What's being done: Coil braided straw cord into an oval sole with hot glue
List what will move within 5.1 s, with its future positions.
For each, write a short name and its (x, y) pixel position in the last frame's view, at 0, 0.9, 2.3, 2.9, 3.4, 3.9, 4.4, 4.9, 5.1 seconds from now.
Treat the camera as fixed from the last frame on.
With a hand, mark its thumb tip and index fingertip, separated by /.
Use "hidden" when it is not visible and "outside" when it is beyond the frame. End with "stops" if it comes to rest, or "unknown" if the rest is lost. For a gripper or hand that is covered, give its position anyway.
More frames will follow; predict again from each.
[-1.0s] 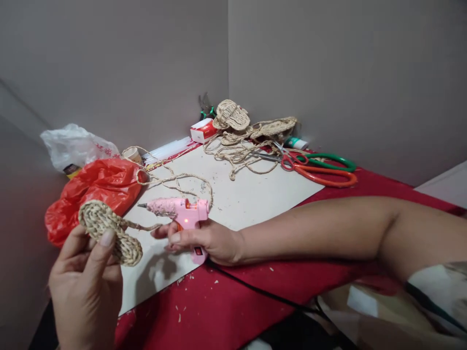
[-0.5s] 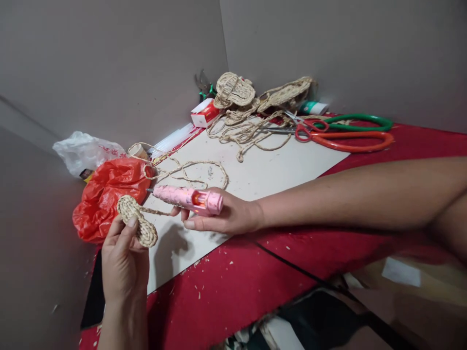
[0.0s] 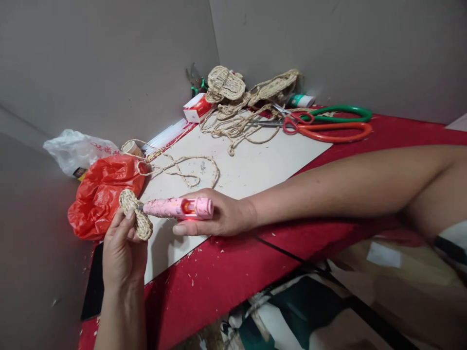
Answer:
oval coiled straw sole with trailing cord: (136, 214) (141, 212) (138, 212) (134, 212) (132, 212) (129, 212) (129, 212) (116, 214) (115, 216)
pink hot glue gun: (181, 208) (180, 204) (181, 204) (180, 205) (181, 207) (182, 208) (182, 209) (192, 258) (199, 261)
left hand: (136, 211)/(133, 208) (141, 210)/(139, 201) (138, 210)/(134, 201) (133, 210)/(129, 198) (130, 210)/(127, 198) (129, 209)/(126, 196) (128, 210)/(124, 197) (117, 215)/(111, 205) (114, 215)/(109, 208)
right hand: (177, 237)/(155, 226) (177, 228)/(196, 218) (175, 230)/(193, 228) (175, 230)/(170, 229) (178, 232)/(172, 232) (177, 234)/(187, 237) (179, 236)/(200, 232) (203, 256)/(204, 246) (220, 265)/(207, 246)

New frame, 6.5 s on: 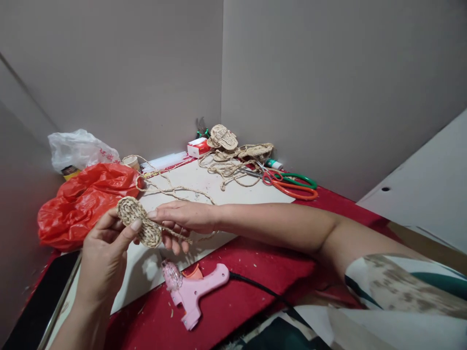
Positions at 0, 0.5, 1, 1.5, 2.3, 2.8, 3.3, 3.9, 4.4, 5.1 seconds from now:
oval coiled straw sole with trailing cord: (139, 222) (143, 220) (134, 216) (143, 221) (147, 215) (145, 210) (149, 213) (152, 217) (154, 217) (156, 222)
left hand: (141, 224)/(133, 211) (144, 222)/(137, 214) (146, 220)/(135, 206) (147, 225)/(130, 206) (142, 222)/(119, 198) (132, 216)/(123, 209) (134, 219)/(128, 218) (140, 223)/(132, 222) (142, 226)/(134, 224) (149, 231)/(144, 229)
right hand: (144, 220)/(153, 234) (153, 216)/(147, 243) (146, 221)/(154, 222) (151, 232)/(156, 220) (154, 230)/(147, 209) (151, 210)/(155, 211) (153, 214)/(156, 215) (155, 218)/(164, 223) (154, 222)/(164, 224) (158, 228)/(163, 231)

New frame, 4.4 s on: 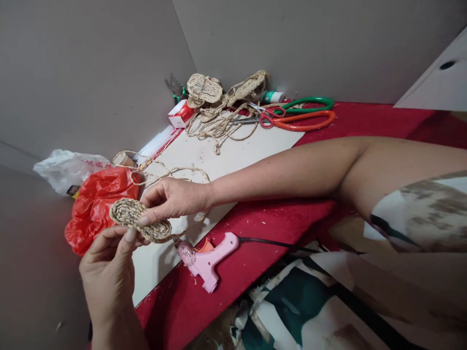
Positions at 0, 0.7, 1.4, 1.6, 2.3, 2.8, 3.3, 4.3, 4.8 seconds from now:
oval coiled straw sole with trailing cord: (141, 220) (148, 221) (139, 209) (137, 208) (136, 214) (134, 217) (133, 217) (138, 194) (139, 185)
left hand: (133, 231)/(127, 231) (145, 231)/(141, 230) (121, 231)/(122, 232) (132, 228)/(128, 227) (132, 227)/(133, 228) (133, 231)/(125, 230) (129, 232)/(125, 232) (88, 229)/(111, 216) (106, 228)/(100, 224)
right hand: (138, 227)/(153, 223) (149, 228)/(158, 227) (139, 219)/(148, 216) (137, 217)/(144, 214) (138, 220)/(146, 219) (136, 224)/(142, 223) (136, 224)/(142, 223) (137, 197)/(139, 200) (143, 192)/(145, 189)

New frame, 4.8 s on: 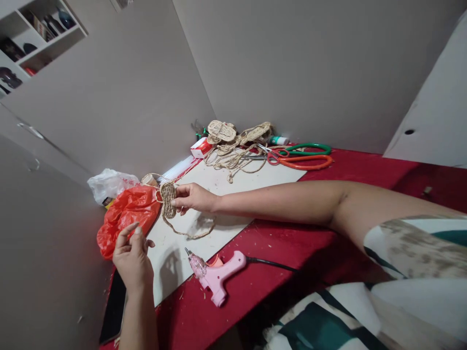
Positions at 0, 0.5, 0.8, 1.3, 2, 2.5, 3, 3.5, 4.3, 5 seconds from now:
oval coiled straw sole with trailing cord: (169, 199) (171, 171) (170, 173) (172, 221) (160, 219) (174, 221) (177, 227) (174, 229) (140, 230) (153, 233)
pink hot glue gun: (215, 275) (215, 275) (215, 275) (215, 275) (215, 275) (215, 275) (215, 275) (215, 275) (200, 245) (188, 221)
left hand: (141, 228)/(136, 225) (117, 235)/(118, 257) (136, 227)/(131, 226) (173, 235)/(168, 213) (163, 230)/(157, 222) (175, 230)/(174, 221) (189, 236)/(188, 231) (183, 233)/(186, 231) (145, 227)/(144, 226) (160, 230)/(157, 233)
right hand: (171, 205)/(173, 203) (173, 178)/(175, 175) (174, 180)/(171, 168) (179, 230)/(165, 215) (173, 188)/(174, 183) (166, 215)/(161, 221) (165, 217)/(159, 226) (164, 209)/(158, 220) unknown

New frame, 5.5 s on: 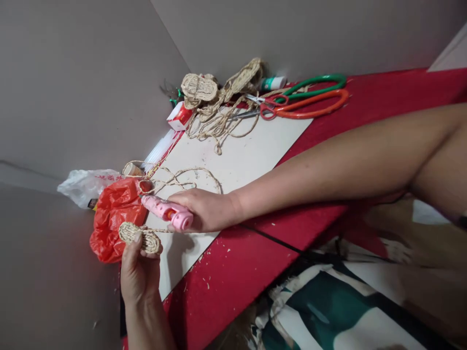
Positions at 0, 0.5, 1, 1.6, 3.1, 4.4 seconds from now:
oval coiled straw sole with trailing cord: (140, 238) (130, 240) (130, 240) (129, 242) (124, 241) (128, 240)
pink hot glue gun: (169, 212) (179, 229) (179, 225) (178, 225) (180, 228) (182, 233)
left hand: (142, 233)/(140, 231) (131, 234)/(133, 232) (131, 236)/(126, 232) (129, 237)/(127, 231) (124, 240)/(122, 239) (126, 237)/(124, 243)
right hand: (172, 231)/(180, 218) (178, 254)/(196, 238) (178, 246)/(198, 235) (176, 248)/(192, 239) (179, 250)/(197, 238) (180, 255)/(202, 240)

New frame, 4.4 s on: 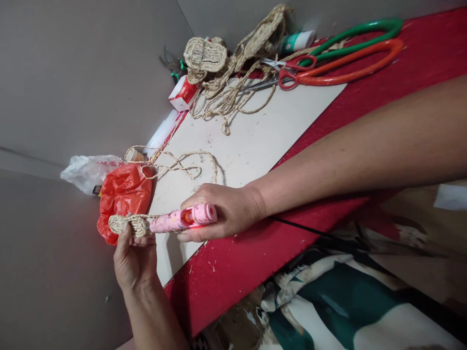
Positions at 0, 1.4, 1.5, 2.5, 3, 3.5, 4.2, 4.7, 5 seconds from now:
oval coiled straw sole with trailing cord: (131, 226) (135, 225) (136, 225) (135, 235) (141, 232) (147, 226) (150, 219) (152, 212) (155, 221)
pink hot glue gun: (185, 219) (186, 219) (186, 220) (210, 254) stops
left hand: (128, 223)/(126, 228) (136, 223)/(131, 223) (137, 222)/(133, 221) (142, 230)/(136, 229) (147, 228)/(142, 228) (151, 221)/(145, 218) (154, 213)/(150, 213) (152, 209)/(153, 205) (160, 203)/(163, 202)
right hand: (184, 241)/(208, 226) (185, 241)/(207, 227) (185, 241)/(207, 228) (184, 238)/(149, 212) (186, 234)/(159, 219) (189, 240)/(164, 217) (174, 229)/(170, 204) (174, 214)/(167, 194) (180, 218)/(170, 205)

